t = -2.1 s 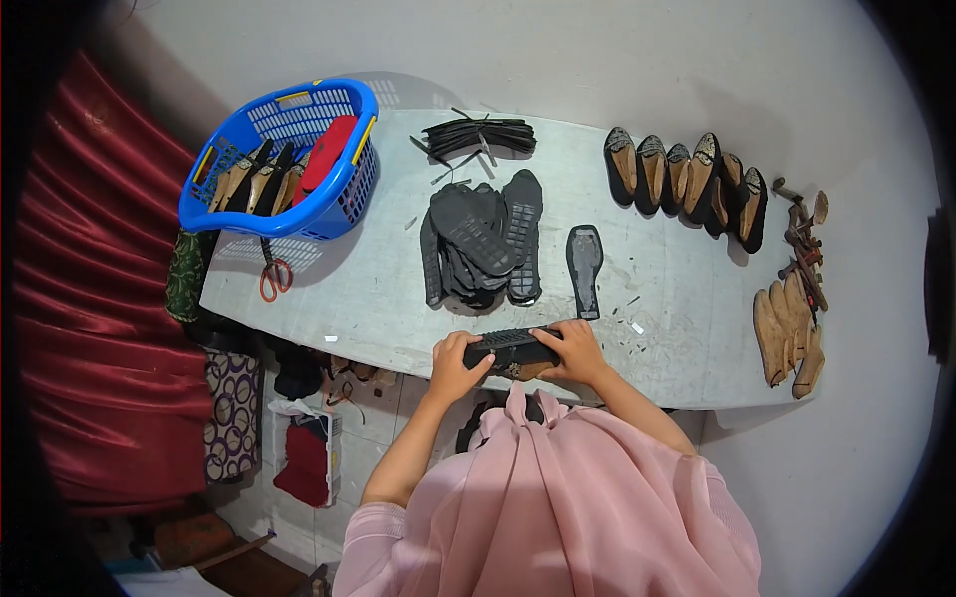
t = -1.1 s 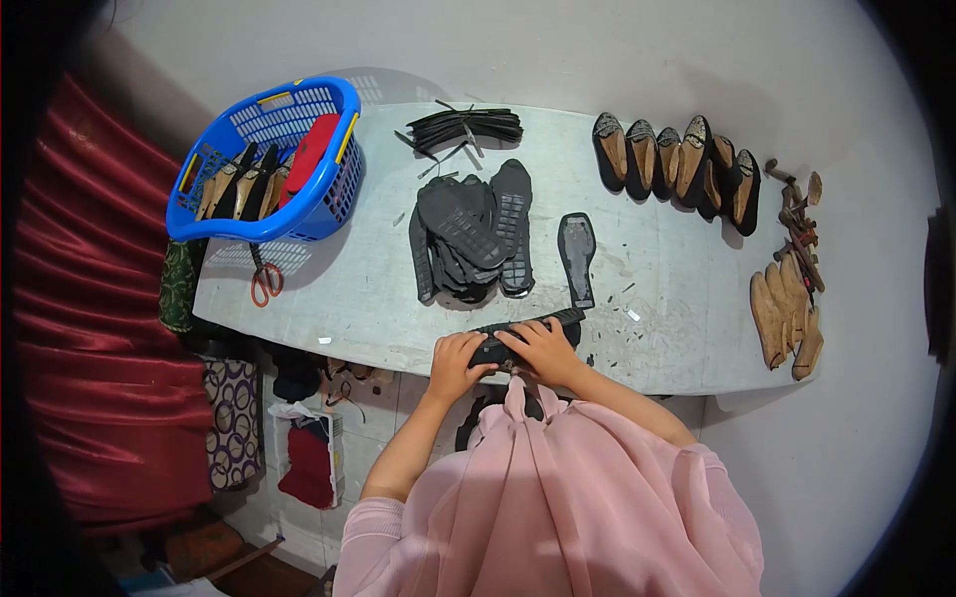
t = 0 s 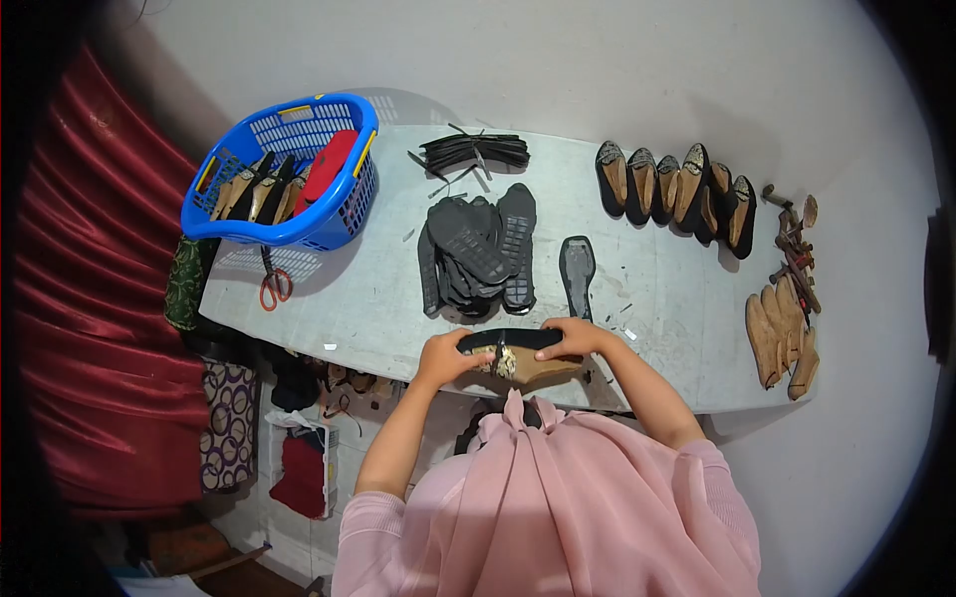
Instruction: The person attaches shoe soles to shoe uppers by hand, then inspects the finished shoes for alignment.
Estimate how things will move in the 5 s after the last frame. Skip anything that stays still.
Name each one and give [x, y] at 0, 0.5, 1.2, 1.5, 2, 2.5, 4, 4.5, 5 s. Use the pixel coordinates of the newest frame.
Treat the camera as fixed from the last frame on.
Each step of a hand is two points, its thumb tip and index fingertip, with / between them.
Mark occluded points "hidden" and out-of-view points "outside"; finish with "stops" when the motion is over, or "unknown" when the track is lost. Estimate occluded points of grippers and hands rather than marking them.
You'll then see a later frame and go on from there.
black flat shoe with gold patterned toe: [515, 355] [498, 358] [488, 358] [487, 350] [489, 332] [495, 348] [499, 346] [496, 344] [503, 350]
left hand: [488, 353]/[470, 337] [461, 338]/[441, 352] [457, 387]/[459, 348] [458, 379]/[454, 337] [451, 353]/[449, 322] [459, 357]/[460, 330] [465, 336]/[460, 335] [465, 337]/[458, 338] [477, 321]/[467, 322]
right hand: [539, 356]/[543, 339] [534, 372]/[537, 339] [535, 377]/[516, 341] [537, 370]/[521, 330] [536, 352]/[525, 305] [539, 357]/[524, 327] [536, 365]/[524, 331] [513, 361]/[519, 322] [517, 374]/[518, 329]

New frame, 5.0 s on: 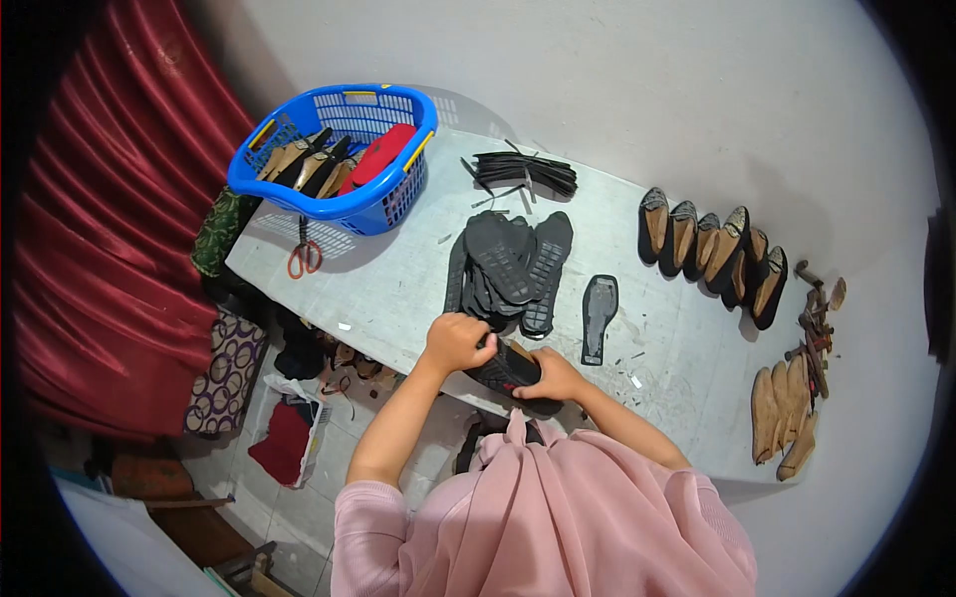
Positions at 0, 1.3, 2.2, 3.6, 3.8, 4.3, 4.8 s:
black flat shoe with gold patterned toe: [509, 369] [379, 289] [277, 167] [336, 169] stops
left hand: [491, 336]/[481, 334] [388, 305]/[358, 279] [245, 169]/[262, 157] [316, 142]/[318, 146] [298, 124]/[302, 120] [317, 190]/[315, 178] [456, 281]/[459, 263]
right hand: [517, 395]/[529, 352] [401, 354]/[401, 295] [299, 164]/[302, 161] [326, 160]/[338, 166] [320, 150]/[331, 146] [437, 202]/[443, 192] [568, 281]/[572, 275]

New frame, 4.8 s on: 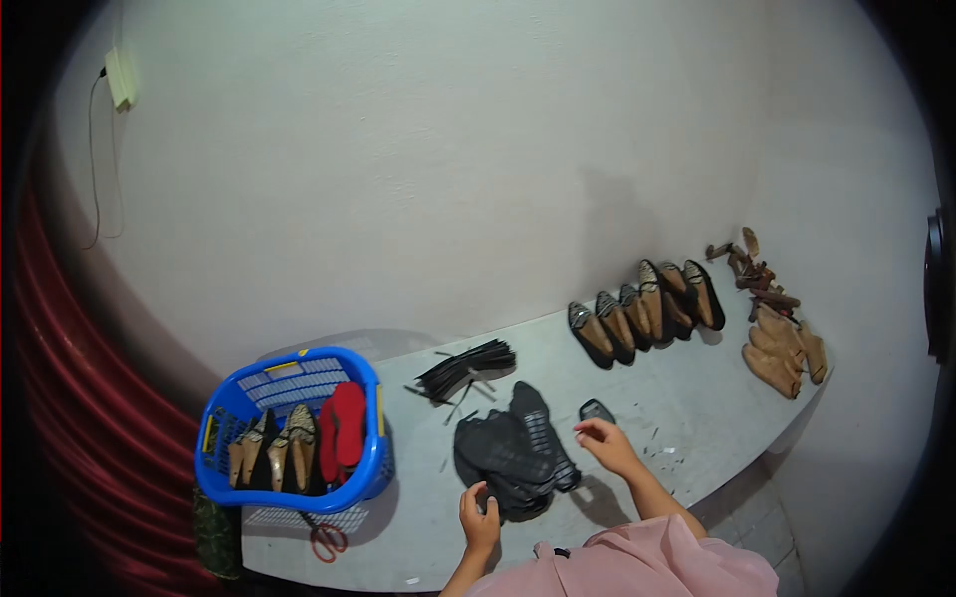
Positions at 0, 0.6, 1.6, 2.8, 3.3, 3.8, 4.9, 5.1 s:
black flat shoe with silver geometric toe: [590, 334] [590, 332] [519, 458] [553, 445] [620, 427] [593, 442] [518, 473] [510, 478]
black rubber sole: [503, 449] [503, 449] [503, 449] [503, 449] [505, 452] [476, 458] [455, 469] [499, 510]
left hand: [492, 498]/[484, 483] [557, 453]/[529, 440] [474, 478]/[520, 444] [489, 461]/[488, 459] [493, 459]/[466, 454] [439, 458]/[457, 439] [421, 478]/[475, 441] [425, 473]/[482, 441]
right hand: [578, 439]/[576, 431] [596, 346]/[602, 329] [571, 473]/[565, 468] [561, 474]/[557, 452] [631, 463]/[625, 418] [611, 480]/[603, 430] [558, 506]/[532, 450] [554, 512]/[525, 457]

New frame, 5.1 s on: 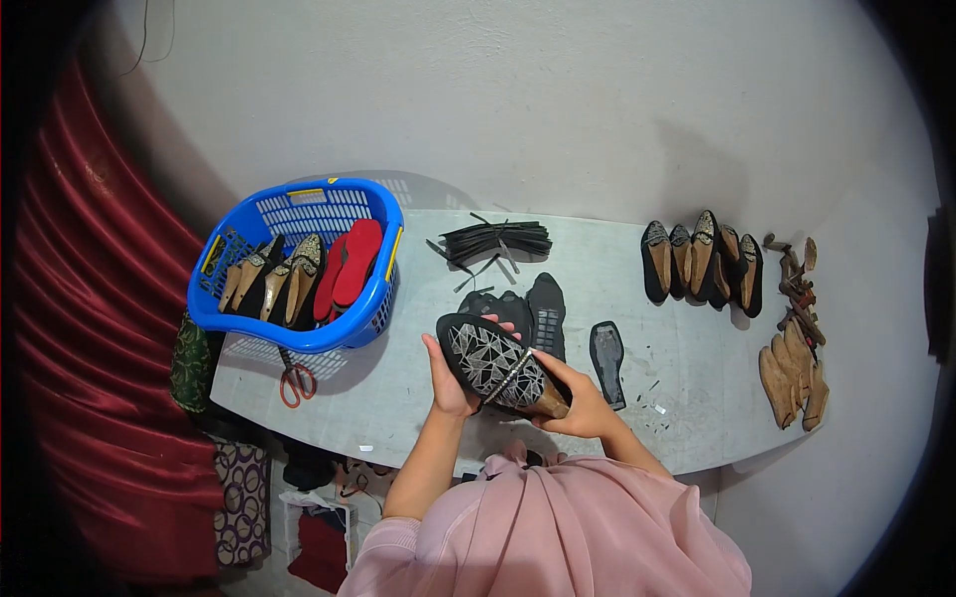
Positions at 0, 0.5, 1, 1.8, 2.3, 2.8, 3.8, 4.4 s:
black flat shoe with silver geometric toe: [505, 369] [503, 367] [504, 368] [483, 379] [507, 410] [576, 412] [593, 452] [586, 457]
black rubber sole: [482, 401] hidden hidden hidden hidden hidden [643, 437] [630, 451]
left hand: [418, 332]/[492, 315] [434, 326]/[488, 309] [439, 329]/[489, 311] [428, 361]/[452, 316] [456, 397]/[479, 348] [545, 395]/[545, 372] [578, 458]/[567, 437] [575, 454]/[566, 441]

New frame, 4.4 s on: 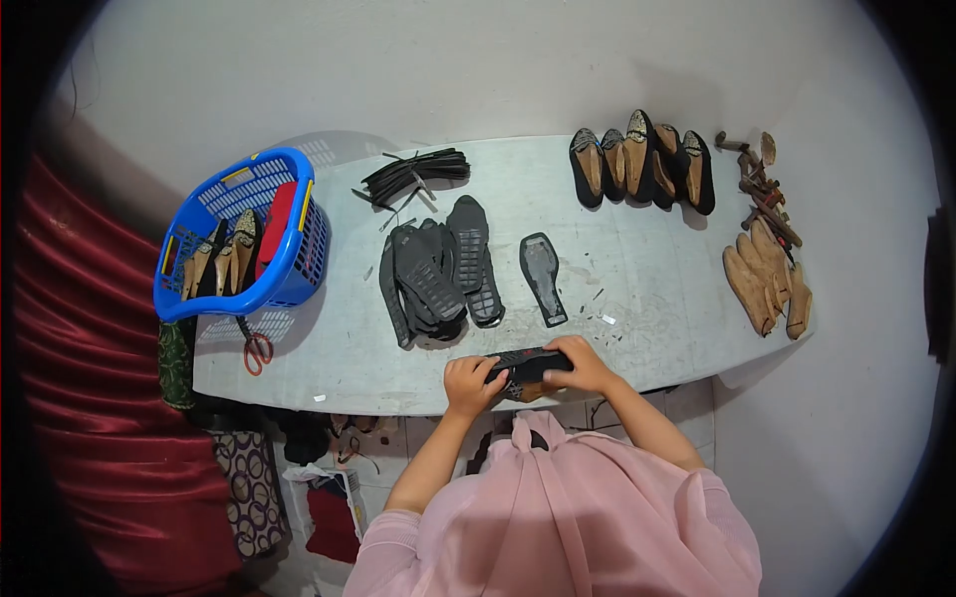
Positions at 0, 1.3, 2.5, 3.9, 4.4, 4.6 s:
black flat shoe with silver geometric toe: [521, 376] [522, 380] [501, 382] [506, 376] [524, 377] [528, 374]
black rubber sole: [518, 355] [518, 357] [495, 363] [499, 363] [520, 358] [523, 355]
left hand: [507, 373]/[496, 360] [499, 368]/[488, 362] [488, 388]/[474, 368] [485, 390]/[468, 368] [500, 384]/[500, 364] [513, 380]/[501, 361]
right hand: [550, 372]/[549, 349] [540, 366]/[545, 351] [512, 371]/[511, 358] [502, 391]/[509, 359] [543, 387]/[544, 347] [547, 384]/[545, 347]

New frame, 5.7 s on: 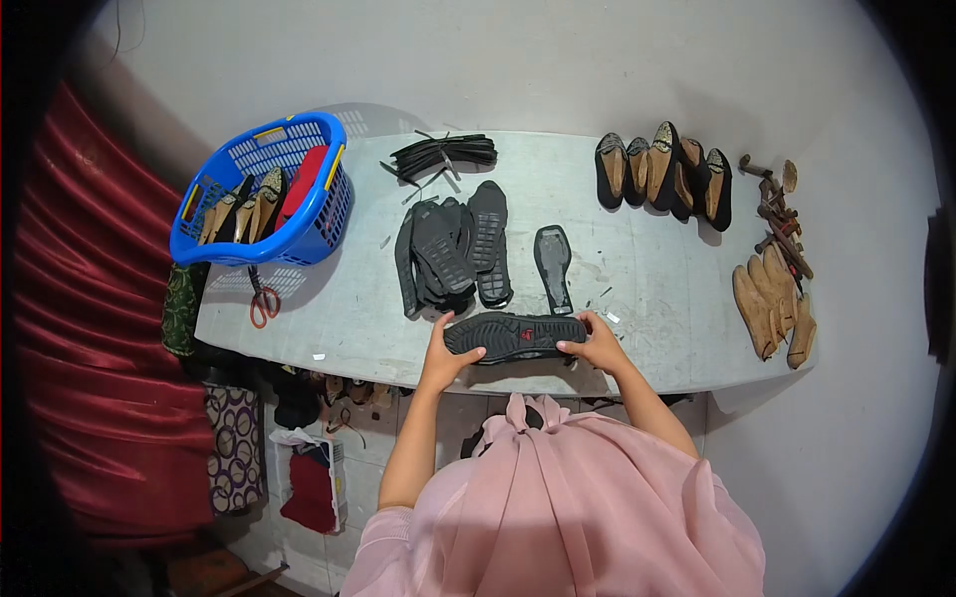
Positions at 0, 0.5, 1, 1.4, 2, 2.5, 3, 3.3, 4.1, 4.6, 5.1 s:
black flat shoe with silver geometric toe: [517, 358] [499, 353] [498, 354] [512, 353] [507, 350] [516, 352] [512, 352] [507, 351] [490, 355] stops
black rubber sole: [515, 336] [499, 370] [499, 372] [509, 372] [508, 370] [517, 371] [512, 372] [507, 371] [488, 376] stops
left hand: [483, 351]/[454, 314] [475, 379]/[461, 347] [477, 379]/[461, 346] [497, 352]/[484, 338] [493, 346]/[481, 343] [489, 346]/[482, 344] [480, 352]/[469, 346] [467, 347]/[460, 349] [464, 349]/[460, 353] [470, 374]/[450, 358] [460, 379]/[444, 360]
right hand: [558, 346]/[570, 325] [541, 376]/[533, 339] [524, 372]/[534, 341] [525, 372]/[534, 342] [521, 347]/[533, 345] [547, 341]/[545, 339] [541, 363]/[547, 340] [534, 366]/[542, 338] [490, 368]/[506, 340] stops

